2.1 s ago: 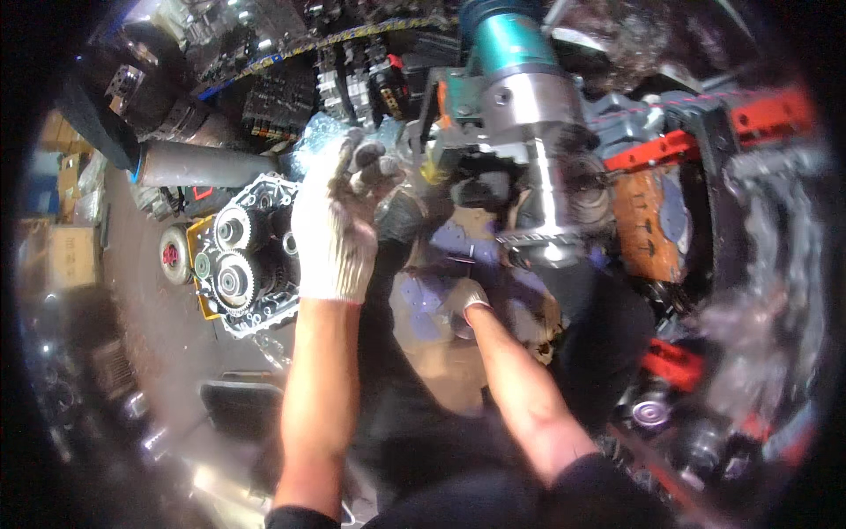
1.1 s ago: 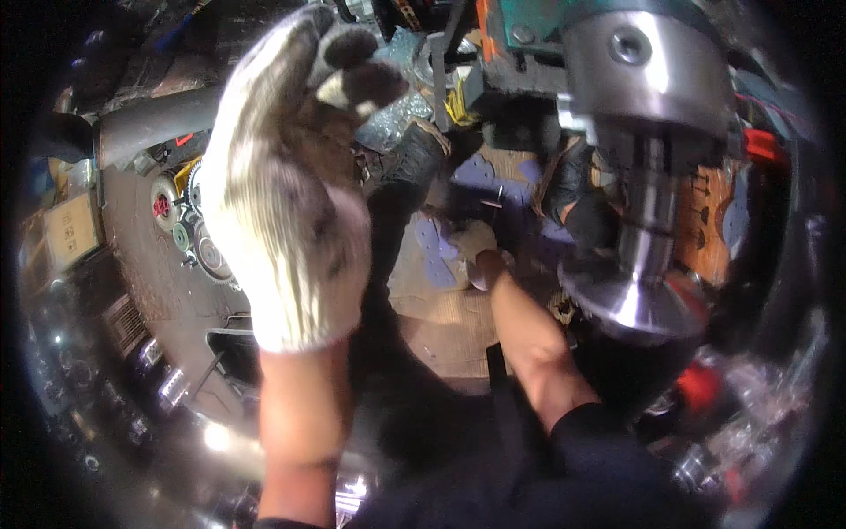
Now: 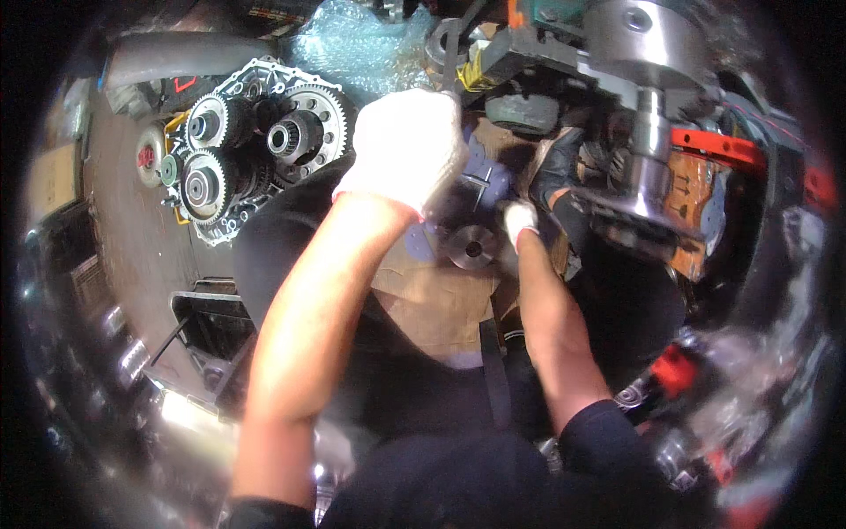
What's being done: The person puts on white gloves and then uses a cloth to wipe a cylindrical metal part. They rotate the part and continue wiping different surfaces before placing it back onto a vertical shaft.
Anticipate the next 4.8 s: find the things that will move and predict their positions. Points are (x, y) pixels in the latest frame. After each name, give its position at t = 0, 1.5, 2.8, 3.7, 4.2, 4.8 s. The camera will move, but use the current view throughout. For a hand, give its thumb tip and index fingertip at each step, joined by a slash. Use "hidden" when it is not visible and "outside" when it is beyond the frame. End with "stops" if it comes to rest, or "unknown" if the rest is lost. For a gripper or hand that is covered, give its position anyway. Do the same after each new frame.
purple sandpaper piece: hidden hidden (511, 187) (480, 200) (466, 190) (468, 192)
purple sandpaper piece: hidden hidden (521, 188) (512, 232) (497, 231) (502, 233)
left hand: (443, 129)/(437, 116) (470, 145)/(457, 126) (510, 194)/(483, 172) (458, 198)/(439, 195) (454, 191)/(436, 168) (455, 197)/(434, 174)
right hand: (503, 210)/(501, 206) (442, 217)/(450, 208) (522, 196)/(527, 186) (528, 219)/(527, 217) (507, 216)/(506, 208) (517, 214)/(513, 205)

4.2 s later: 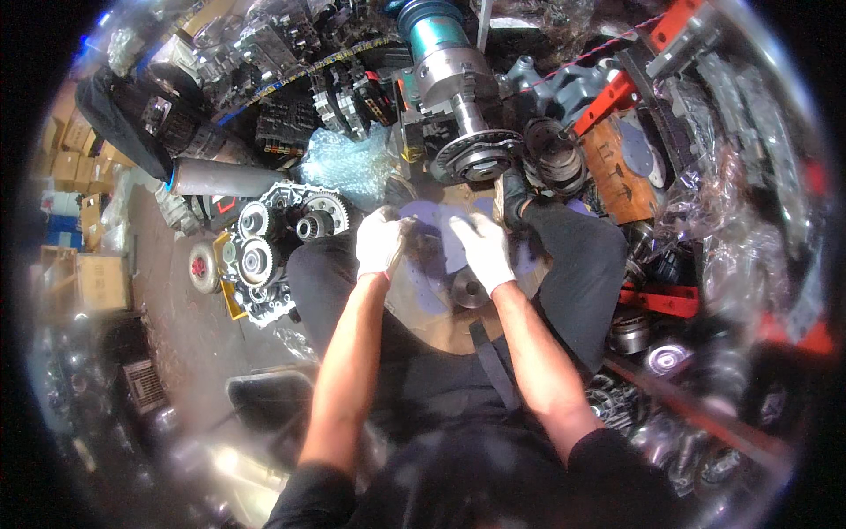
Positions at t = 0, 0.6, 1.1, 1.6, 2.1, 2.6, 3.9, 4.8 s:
purple sandpaper piece: (420, 218) (422, 219) (426, 218) (424, 219) (427, 219) (431, 220) (442, 226) (426, 227)
purple sandpaper piece: (455, 241) (460, 242) (458, 232) (455, 245) (460, 238) (461, 246) (481, 230) (469, 262)
left hand: (410, 218)/(399, 213) (411, 222)/(399, 217) (410, 220)/(401, 218) (411, 221)/(402, 216) (413, 221)/(405, 216) (416, 225)/(413, 220) (450, 249)/(448, 210) (419, 209)/(420, 213)
right hand: (453, 225)/(457, 225) (461, 223)/(461, 221) (465, 237)/(475, 239) (456, 230)/(453, 228) (463, 238)/(473, 236) (460, 231)/(472, 231) (489, 210)/(479, 208) (458, 246)/(459, 247)

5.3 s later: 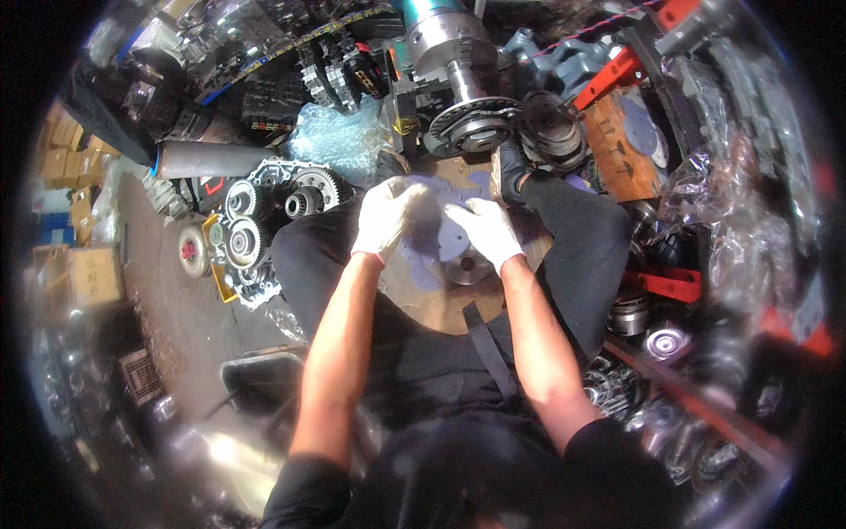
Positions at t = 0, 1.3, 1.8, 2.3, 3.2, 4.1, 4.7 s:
purple sandpaper piece: (426, 196) (426, 198) (425, 195) (424, 193) (435, 197) (432, 192) (437, 211)
purple sandpaper piece: (452, 231) (449, 229) (448, 237) (447, 225) (478, 202) (482, 204) (461, 215)
left hand: (422, 184)/(422, 184) (421, 186)/(425, 191) (414, 183)/(415, 186) (413, 182)/(416, 188) (433, 205)/(432, 182) (423, 209)/(424, 185) (433, 218)/(453, 206)
right hand: (449, 214)/(455, 213) (448, 207)/(456, 216) (443, 219)/(455, 222) (447, 211)/(461, 218) (477, 204)/(480, 191) (477, 201)/(493, 192) (462, 209)/(451, 199)

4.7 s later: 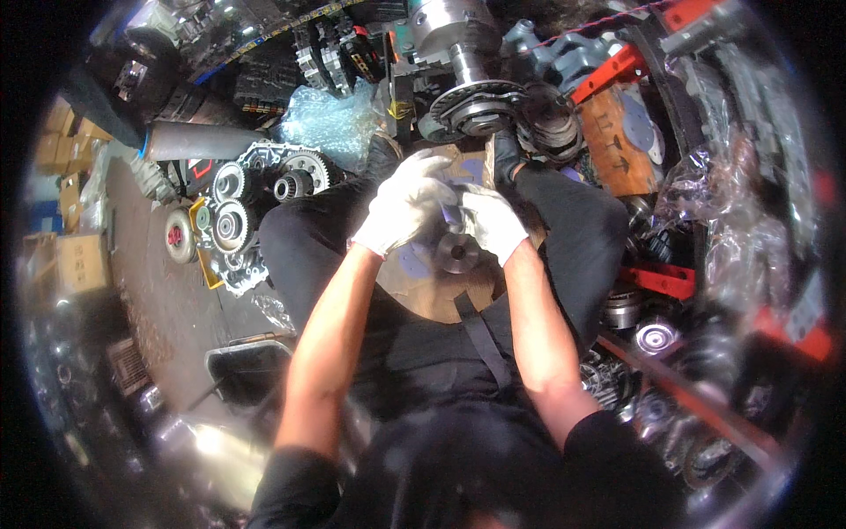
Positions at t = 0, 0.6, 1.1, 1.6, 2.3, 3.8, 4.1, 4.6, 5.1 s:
purple sandpaper piece: (455, 201) (458, 186) (463, 201) (487, 184) (557, 100) (529, 95) (514, 92) (508, 90) hidden
left hand: (427, 202)/(448, 191) (444, 190)/(441, 193) (455, 211)/(444, 216) (467, 203)/(455, 193) (385, 84)/(381, 97) (375, 82)/(369, 89) (401, 72)/(391, 77) (429, 64)/(441, 93) (434, 61)/(459, 85)
right hand: (456, 195)/(445, 185) (469, 182)/(469, 163) (472, 184)/(467, 170) (496, 189)/(485, 163) (570, 102)/(567, 83) (540, 99)/(528, 77) (533, 95)/(510, 81) (530, 83)/(495, 88) (531, 81)/(496, 92)

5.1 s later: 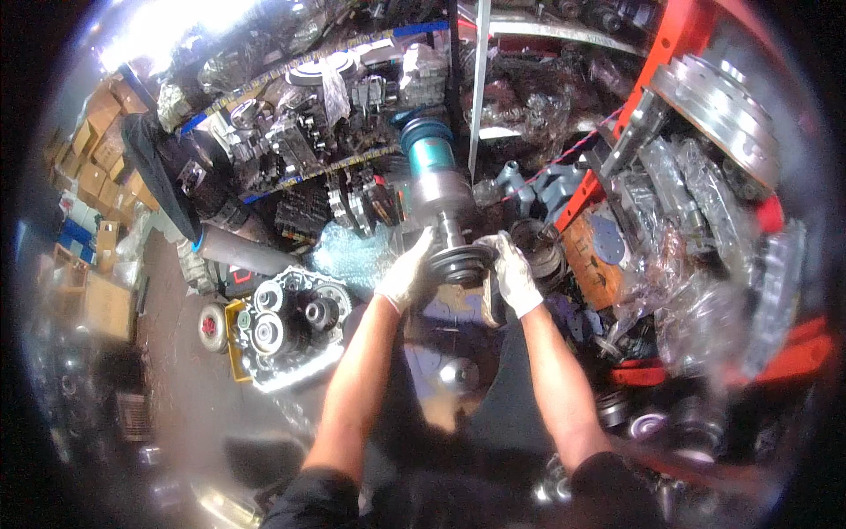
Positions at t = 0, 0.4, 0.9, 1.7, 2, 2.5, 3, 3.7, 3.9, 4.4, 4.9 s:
left hand: (427, 225)/(449, 240) (431, 228)/(452, 235) (434, 229)/(456, 236) (442, 237)/(460, 242) stops
right hand: (501, 232)/(476, 243) (503, 230)/(482, 240) (500, 232)/(482, 240) (488, 244)/(482, 242) stops

